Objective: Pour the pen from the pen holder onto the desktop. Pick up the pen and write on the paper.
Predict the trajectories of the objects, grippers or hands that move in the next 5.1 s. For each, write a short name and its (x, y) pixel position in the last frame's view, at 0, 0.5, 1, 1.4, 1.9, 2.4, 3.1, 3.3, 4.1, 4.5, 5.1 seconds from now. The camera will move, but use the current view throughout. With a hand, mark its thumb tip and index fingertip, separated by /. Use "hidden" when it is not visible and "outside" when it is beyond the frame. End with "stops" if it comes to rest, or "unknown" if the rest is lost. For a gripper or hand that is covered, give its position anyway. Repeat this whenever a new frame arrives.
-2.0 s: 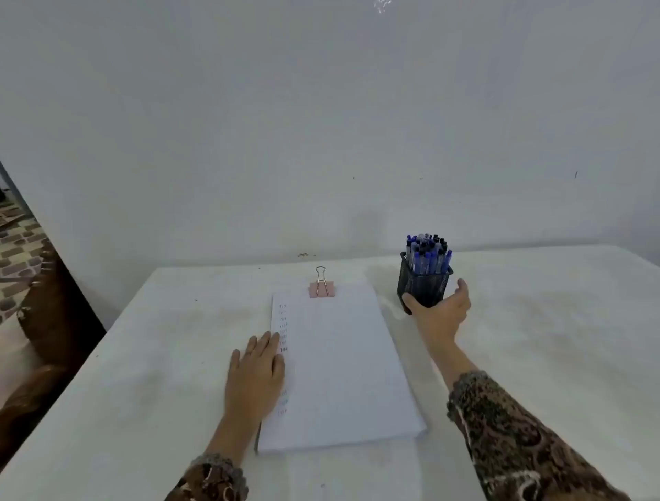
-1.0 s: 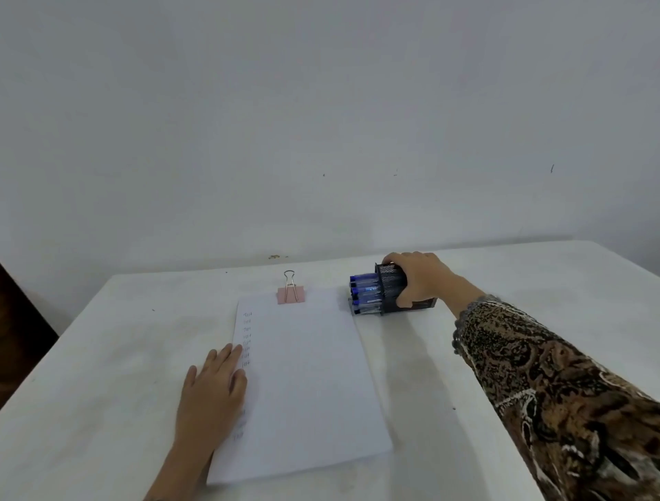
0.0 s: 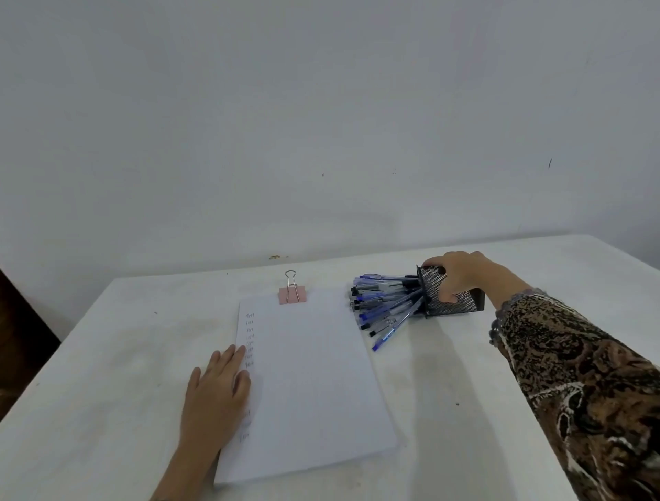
black mesh pen holder: (451, 290) (480, 286) (479, 280) stops
blue ballpoint pen: (398, 323) (411, 349) (411, 349) (411, 349) (395, 331) (394, 333) (393, 324) (397, 329) (387, 300) (367, 321) (335, 317)
right hand: (452, 302)/(420, 268) (476, 297)/(462, 257) (459, 289)/(508, 276) (471, 290)/(489, 278) (396, 338)/(400, 332) (391, 327)/(394, 319) (387, 325)/(381, 309) (393, 332)/(389, 321) (398, 302)/(387, 302) (403, 283)/(377, 321) (347, 286)/(329, 286)

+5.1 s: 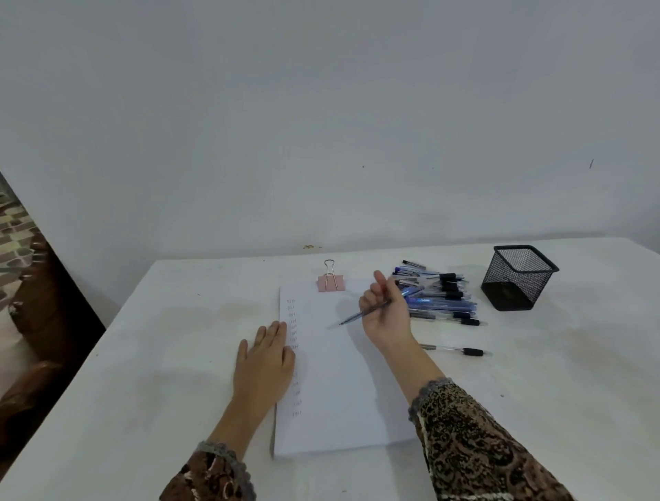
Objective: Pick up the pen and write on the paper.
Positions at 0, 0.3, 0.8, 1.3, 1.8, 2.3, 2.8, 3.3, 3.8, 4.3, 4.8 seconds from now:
blue ballpoint pen: (379, 306) (352, 276) (341, 276) (332, 280) (336, 278) (336, 278) (342, 279) (357, 298) (398, 316) (466, 404) (471, 393)
left hand: (284, 342)/(279, 315) (283, 329)/(279, 305) stops
right hand: (391, 277)/(375, 276) (344, 263)/(339, 271) (317, 288)/(331, 283) (310, 292)/(324, 286) (313, 290)/(328, 285) (314, 290)/(329, 287) (320, 287)/(335, 285) (362, 275)/(349, 275) (390, 296)/(382, 296) (455, 375)/(457, 376) (459, 337)/(453, 341)

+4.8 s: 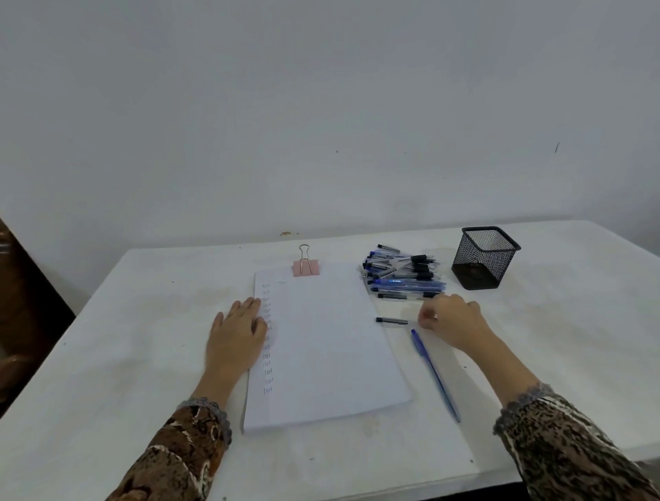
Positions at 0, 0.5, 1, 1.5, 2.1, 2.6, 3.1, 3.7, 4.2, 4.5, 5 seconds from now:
clear pen with black grip: (415, 322) (359, 272) (332, 280) (311, 258) (304, 263) (304, 263) (307, 263) (306, 263) (316, 267) (329, 285) (402, 295)
right hand: (427, 315)/(421, 319) (383, 240)/(359, 269) (353, 248)/(328, 258) (287, 267)/(296, 263) (284, 279)/(298, 272) (284, 278)/(300, 273) (287, 277)/(301, 272) (288, 276)/(302, 272) (325, 247)/(310, 259) (342, 269)/(323, 266) (398, 290)/(400, 289)

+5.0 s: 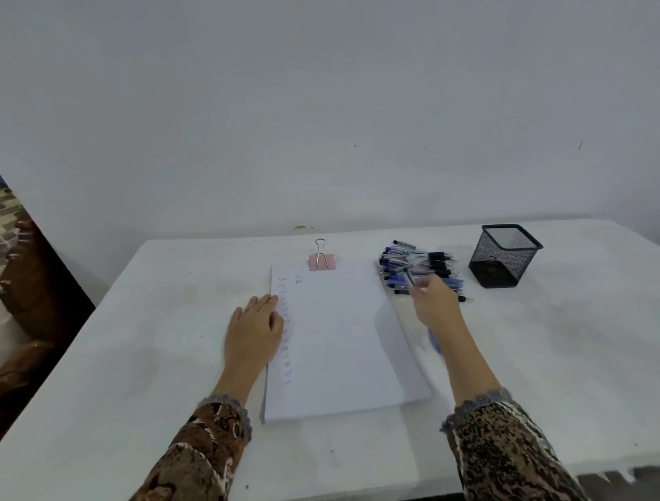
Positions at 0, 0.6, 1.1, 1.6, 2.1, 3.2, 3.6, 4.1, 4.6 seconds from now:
clear pen with black grip: (420, 291) (454, 353) stops
clear pen with black grip: (429, 294) (429, 294) (429, 294) (423, 293) (424, 254) (339, 255) (328, 259) stops
right hand: (416, 286)/(417, 285) (433, 334)/(449, 335) (431, 293)/(424, 291) (428, 286)/(429, 284) (420, 256)/(407, 256) (339, 241)/(319, 250) (306, 271)/(325, 263) (302, 272)/(316, 270) (303, 272)/(318, 269)

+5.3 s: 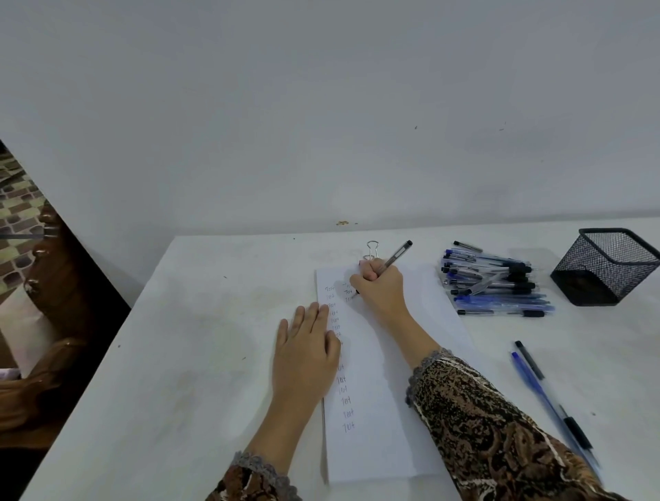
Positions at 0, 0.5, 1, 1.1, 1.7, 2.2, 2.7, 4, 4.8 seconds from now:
clear pen with black grip: (384, 269) (411, 279) (426, 324) (436, 329) (570, 391) (564, 389) stops
blue ballpoint pen: hidden hidden hidden hidden hidden (504, 304) (513, 279) (389, 269) (380, 277)
right hand: (357, 282)/(377, 281) (421, 253)/(403, 269) (424, 293)/(405, 300) (429, 298)/(409, 304) (536, 346)/(548, 363) (495, 306)/(492, 290) (507, 279)/(501, 271) (362, 271)/(372, 269) (356, 288)/(379, 285)

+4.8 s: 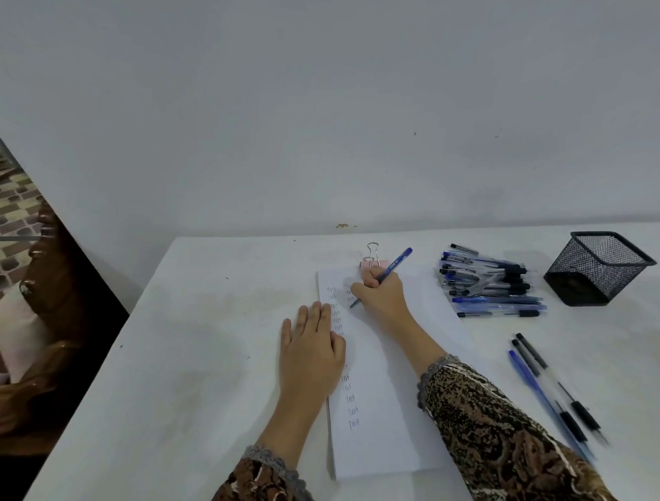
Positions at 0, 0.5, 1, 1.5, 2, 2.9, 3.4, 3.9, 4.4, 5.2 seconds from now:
blue ballpoint pen: (382, 278) (386, 278) (388, 278) (398, 283) (418, 315) (569, 386) stops
clear pen with black grip: (500, 314) (500, 314) (500, 314) (500, 314) (500, 314) (500, 314) (494, 315) (503, 277) (454, 312) (394, 271)
right hand: (358, 288)/(381, 285) (361, 287)/(384, 286) (364, 287)/(386, 286) (409, 253)/(389, 271) (414, 295)/(400, 292) (526, 317)/(518, 316) (485, 316)/(480, 303) (498, 278)/(481, 277) (494, 293)/(482, 316) (374, 262)/(373, 266)

